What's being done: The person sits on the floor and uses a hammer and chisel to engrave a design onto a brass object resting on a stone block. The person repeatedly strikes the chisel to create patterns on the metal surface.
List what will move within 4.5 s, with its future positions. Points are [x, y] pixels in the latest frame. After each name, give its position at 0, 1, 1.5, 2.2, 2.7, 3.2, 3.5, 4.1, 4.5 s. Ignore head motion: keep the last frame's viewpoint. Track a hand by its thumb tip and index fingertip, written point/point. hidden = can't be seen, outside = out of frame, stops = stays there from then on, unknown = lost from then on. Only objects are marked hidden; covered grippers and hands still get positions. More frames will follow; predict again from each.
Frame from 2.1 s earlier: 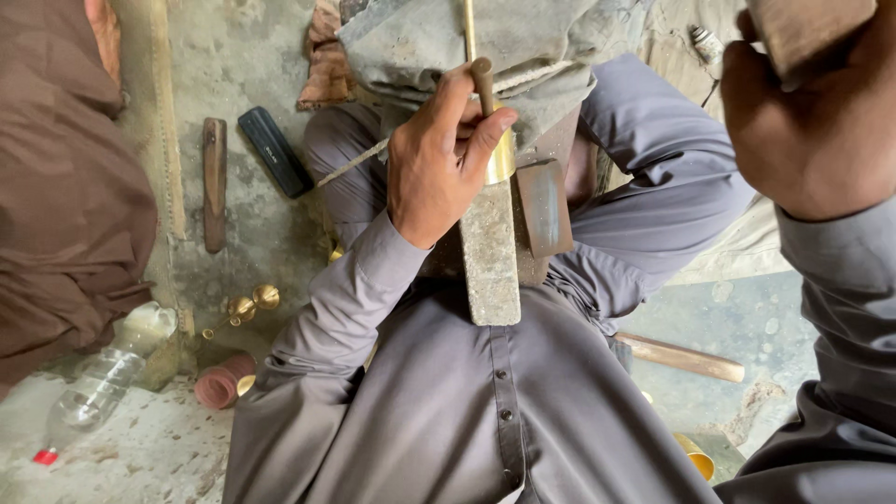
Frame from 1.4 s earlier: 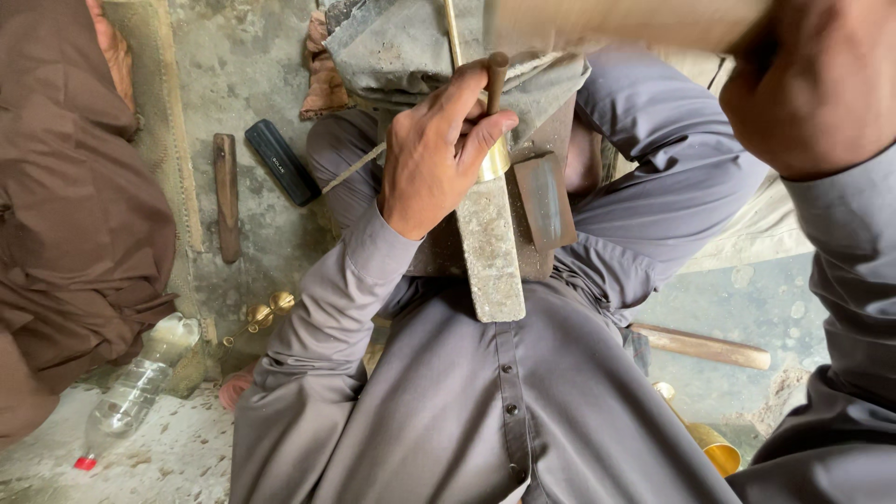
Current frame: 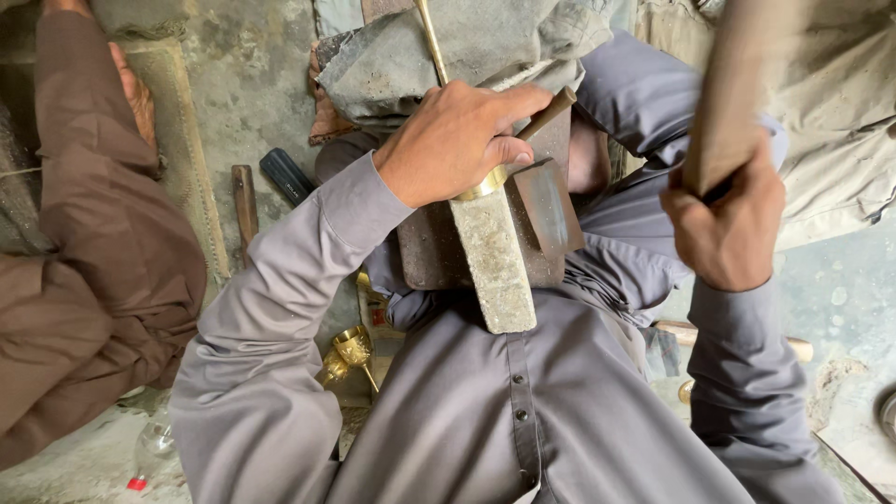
wooden striking stick: [731, 98] [715, 128] [726, 47] [606, 44] [614, 112] [644, 83] [600, 82] [594, 98] [638, 48]
metal chisel: [540, 120] [449, 90] [457, 112] hidden hidden [409, 141] [418, 138] [435, 131] [449, 125]
left hand: [533, 153]/[545, 95] [484, 113]/[456, 90] [483, 136]/[450, 99] [462, 150]/[432, 146] [465, 172]/[441, 164] [446, 144]/[411, 127] [448, 156]/[425, 149] [443, 150]/[409, 129] [467, 139]/[437, 107]
right hand: [689, 185]/[709, 143] [683, 207]/[702, 183] [716, 119]/[732, 77] [734, 81]/[695, 22] [737, 121]/[712, 60] [758, 120]/[741, 52] [700, 102]/[676, 33] [690, 82]/[662, 57] [732, 69]/[709, 29]

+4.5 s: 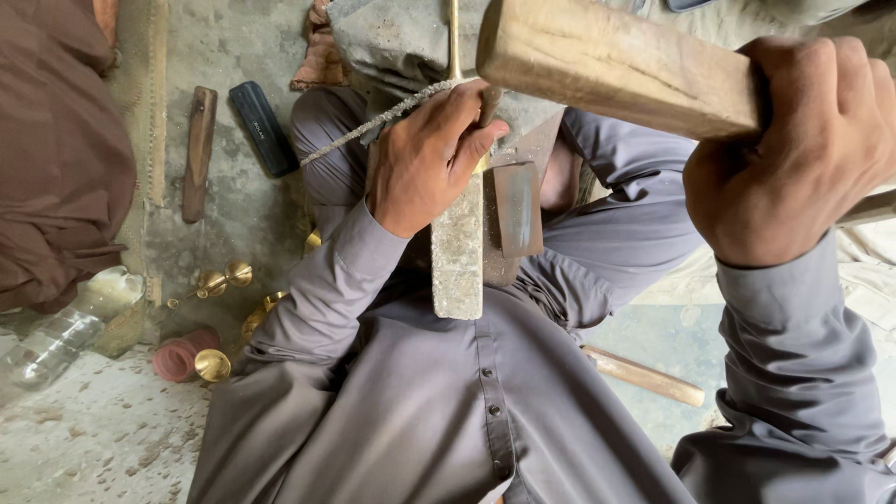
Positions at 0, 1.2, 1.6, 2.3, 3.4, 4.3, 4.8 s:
wooden striking stick: [686, 87] [652, 189] [638, 190] [735, 106] [723, 155] [770, 76] [672, 136]
metal chisel: [487, 109] [566, 139] [567, 142] [502, 132] [579, 124] [506, 109] [554, 108]
left hand: [501, 128]/[480, 88] [548, 147]/[551, 135] [558, 136]/[565, 127] [520, 149]/[499, 123] [552, 149]/[562, 120] [521, 140]/[501, 103] [544, 137]/[536, 96]
right hand: [759, 129]/[756, 85] [616, 246]/[634, 217] [633, 243]/[650, 221] [744, 139]/[758, 121] [645, 202]/[669, 168] [691, 135]/[726, 93] [689, 177]/[701, 154]

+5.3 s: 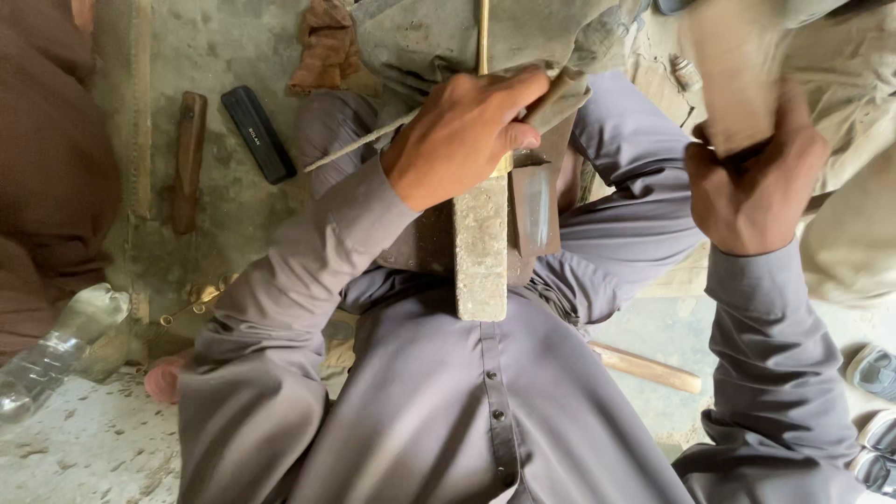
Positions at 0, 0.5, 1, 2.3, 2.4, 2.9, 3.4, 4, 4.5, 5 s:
wooden striking stick: [736, 84] [734, 142] [829, 157] [819, 136] [745, 146] [725, 162] [737, 158] [653, 255] [604, 252] [717, 158]
metal chisel: [543, 102] [516, 80] [582, 103] [577, 111] [577, 116] [576, 114] [583, 121] [568, 183] [565, 208] [437, 143]
left hand: [541, 138]/[539, 97] [544, 121]/[515, 80] [583, 140]/[586, 80] [574, 149]/[578, 94] [574, 151]/[576, 96] [571, 152]/[579, 97] [566, 153]/[584, 100] [551, 177]/[577, 178] [545, 181]/[569, 194] [473, 155]/[454, 146]
right hand: [715, 149]/[722, 95] [754, 182]/[785, 152] [754, 184]/[818, 153] [750, 188]/[786, 156] [756, 178]/[789, 154] [736, 198]/[751, 174] [684, 226]/[722, 210] [582, 270]/[619, 251] [588, 275]/[617, 260] [692, 191]/[729, 164]

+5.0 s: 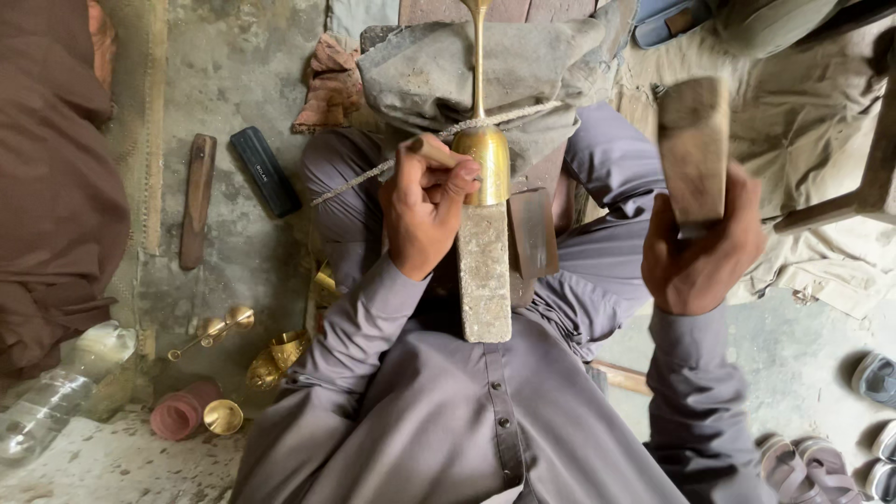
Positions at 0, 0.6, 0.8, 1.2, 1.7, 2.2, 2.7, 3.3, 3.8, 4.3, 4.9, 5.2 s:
wooden striking stick: [696, 161] [604, 119] [643, 117] [692, 118] [738, 131] [671, 179] [772, 145] [643, 87] [639, 95] [681, 155] [548, 113] [581, 133]
metal chisel: [440, 157] [458, 162] [464, 164] [517, 138] [563, 143] [565, 152] [545, 141] [496, 139] [489, 138] [474, 122] [437, 145] [439, 126]
long-stemmed brass goblet: [480, 146] [480, 146] [480, 146] [480, 146] [480, 146] [480, 146] [480, 146] [480, 146] [480, 146] [480, 146] [487, 140] [498, 144]
left hand: [473, 166]/[455, 159] [476, 177]/[461, 169] [485, 175]/[469, 165] [530, 165]/[520, 120] [554, 172]/[561, 122] [553, 168]/[561, 132] [541, 168]/[551, 123] [513, 154]/[487, 138] [507, 158]/[482, 144] [494, 134]/[484, 118] [455, 164]/[447, 149] [469, 151]/[451, 117]
right hand: [676, 192]/[707, 165] [650, 122]/[656, 91] [673, 114]/[685, 95] [746, 142]/[739, 129] [706, 194]/[734, 170] [690, 211]/[695, 194] [700, 179]/[735, 155] [703, 103]/[712, 78] [698, 119]/[699, 92] [727, 164]/[728, 151] [493, 183]/[513, 131] [542, 178]/[564, 134]

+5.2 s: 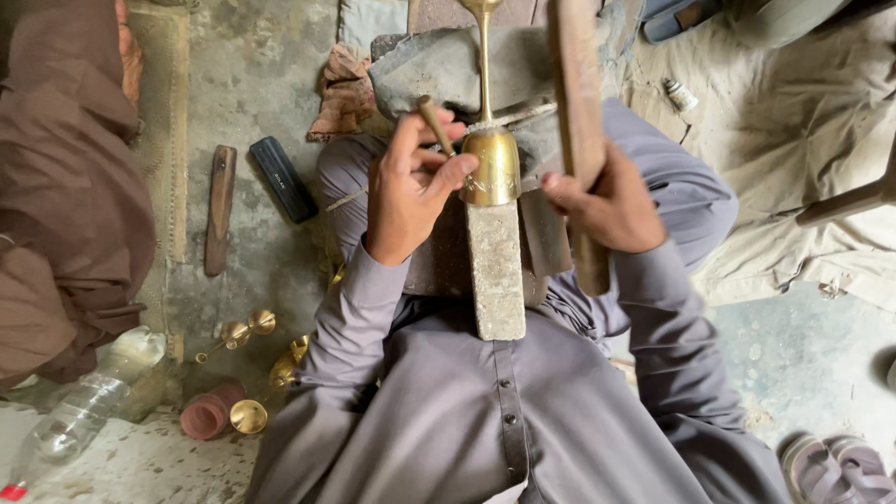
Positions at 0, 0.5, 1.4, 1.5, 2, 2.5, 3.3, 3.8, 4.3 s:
wooden striking stick: [581, 133] [707, 89] [698, 68] [652, 80] [641, 61] [682, 58] [632, 97] [664, 46] [644, 57]
metal chisel: [440, 133] [518, 126] [523, 112] [524, 118] [519, 116] [518, 120] [516, 139] stops
left hand: [471, 156]/[451, 123] [535, 149]/[531, 105] [537, 140]/[526, 111] [537, 140]/[527, 111] [534, 142]/[526, 113] [536, 143]/[526, 115] [529, 164]/[521, 133] [530, 155]/[523, 128] [529, 155]/[521, 126]
right hand: [544, 180]/[565, 135] [670, 147]/[703, 83] [695, 98]/[678, 46] [708, 98]/[685, 42] [683, 105]/[673, 69] [670, 111]/[691, 81] [672, 122]/[672, 89] [675, 104]/[680, 81] [646, 113]/[656, 91]

